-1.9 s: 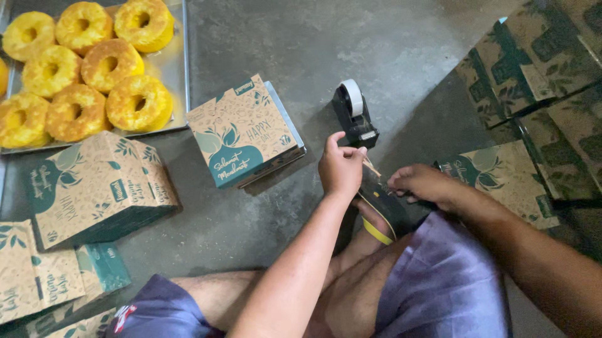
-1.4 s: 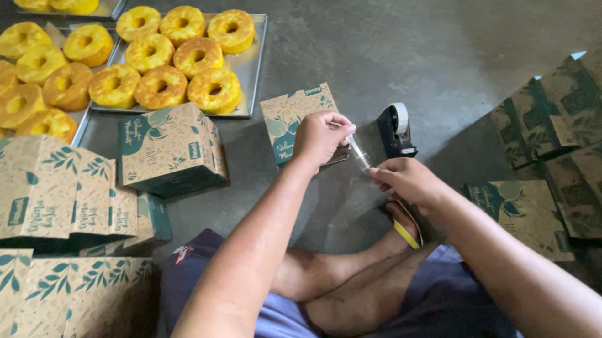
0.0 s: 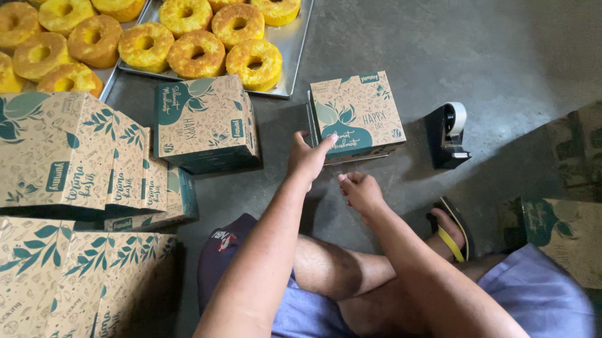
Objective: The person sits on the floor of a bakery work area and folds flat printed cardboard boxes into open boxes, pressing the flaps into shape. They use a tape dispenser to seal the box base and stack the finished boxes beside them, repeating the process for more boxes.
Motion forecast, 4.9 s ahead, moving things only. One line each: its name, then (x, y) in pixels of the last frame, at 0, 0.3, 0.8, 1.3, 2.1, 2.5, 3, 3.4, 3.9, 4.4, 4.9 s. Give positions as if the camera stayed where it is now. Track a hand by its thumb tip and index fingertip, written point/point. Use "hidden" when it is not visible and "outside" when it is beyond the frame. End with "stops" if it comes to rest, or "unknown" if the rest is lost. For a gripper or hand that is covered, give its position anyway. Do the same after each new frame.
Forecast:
printed cardboard cake box: (357, 115) (357, 117) (363, 137) (364, 151) (358, 155) (354, 158) (413, 115) (545, 119) outside (600, 240) (591, 245)
strip of clear tape: (340, 178) (342, 180) (339, 183) (344, 198) (377, 192) hidden hidden hidden hidden hidden hidden
left hand: (336, 137)/(306, 130) (336, 139)/(310, 133) (334, 141)/(336, 154) (333, 151)/(332, 163) (328, 170)/(326, 167) (320, 166)/(322, 156) (347, 135)/(337, 99) (458, 122)/(452, 86) (558, 172)/(556, 148) (537, 200)/(544, 181) (531, 202)/(521, 185)
right hand: (339, 177)/(340, 186) (341, 180)/(341, 185) (344, 180)/(350, 182) (352, 203)/(346, 199) (401, 172)/(388, 169) (390, 154)/(382, 142) (467, 132)/(465, 93) (599, 156)/outside outside (565, 275)/outside (538, 286)/(575, 273)

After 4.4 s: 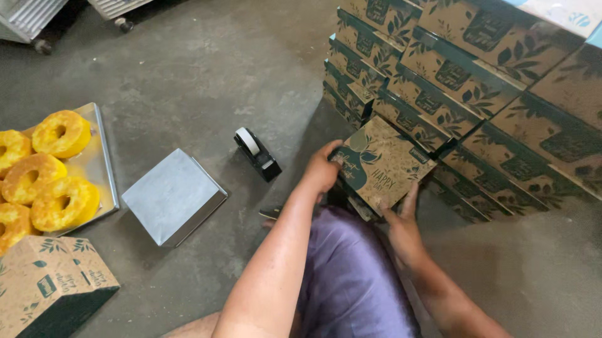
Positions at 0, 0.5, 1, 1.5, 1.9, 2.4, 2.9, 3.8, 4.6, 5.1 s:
printed cardboard cake box: (38, 286) (38, 286) (38, 286) (38, 286) (38, 286) (38, 286) (38, 286) (61, 274) (93, 276) (92, 270)
printed cardboard cake box: (87, 286) (87, 286) (87, 286) (87, 286) (87, 286) (87, 286) (87, 286) (121, 289) (139, 298) (96, 290)
left hand: (340, 161)/(338, 143) (341, 163)/(334, 153) (302, 159)/(279, 141) (207, 175)/(174, 161) (130, 219)/(84, 212) (55, 281)/outside (28, 329)/outside (29, 322)/(32, 329) (79, 320)/(86, 307) (77, 306)/(80, 292)
right hand: (382, 204)/(412, 179) (375, 224)/(392, 195) (381, 189)/(396, 160) (282, 148)/(296, 113) (196, 169)/(205, 129) (103, 228)/(106, 181) (78, 277)/(86, 235) (113, 253)/(132, 240) (108, 262)/(116, 246) (124, 262)/(129, 237)

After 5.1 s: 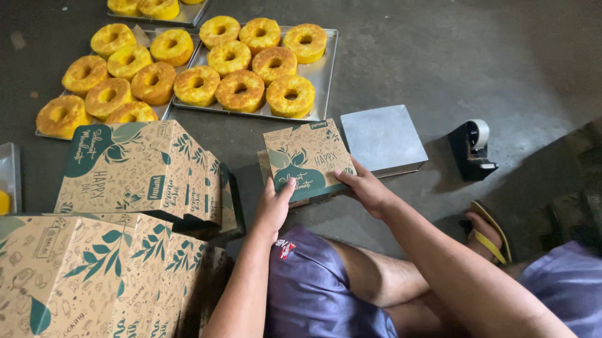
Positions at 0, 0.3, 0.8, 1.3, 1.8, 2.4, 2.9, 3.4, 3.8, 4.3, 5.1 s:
printed cardboard cake box: (309, 161) (347, 138) (396, 139) (386, 139) (386, 162) (383, 152) (387, 147) (392, 153) stops
strip of clear tape: hidden hidden hidden hidden hidden hidden hidden hidden hidden (485, 176) (478, 191)
left hand: (293, 180)/(287, 170) (332, 162)/(300, 136) (379, 161)/(353, 136) (365, 158)/(351, 143) (364, 181)/(334, 155) (379, 193)/(377, 163) (395, 189)/(397, 163) (461, 199)/(459, 177) (474, 184)/(470, 166) (472, 177)/(467, 164) (471, 178)/(465, 163)
right hand: (337, 170)/(337, 154) (379, 150)/(380, 128) (430, 151)/(425, 136) (414, 151)/(411, 142) (400, 196)/(423, 153) (399, 191)/(412, 156) (417, 174)/(432, 145) (484, 163)/(484, 165) (479, 161)/(478, 171) (489, 177)/(489, 186) (483, 208)/(482, 213)

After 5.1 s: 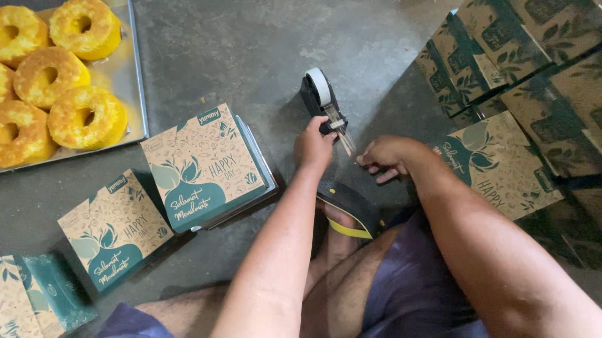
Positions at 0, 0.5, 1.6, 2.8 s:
strip of clear tape: (347, 145) (347, 153) (259, 182) (275, 189)
left hand: (335, 133)/(325, 119) (345, 134)/(330, 117) (247, 165)/(241, 163) (252, 168)/(221, 157)
right hand: (355, 161)/(357, 165) (342, 162)/(349, 164) (267, 195)/(277, 202) (270, 195)/(281, 199)

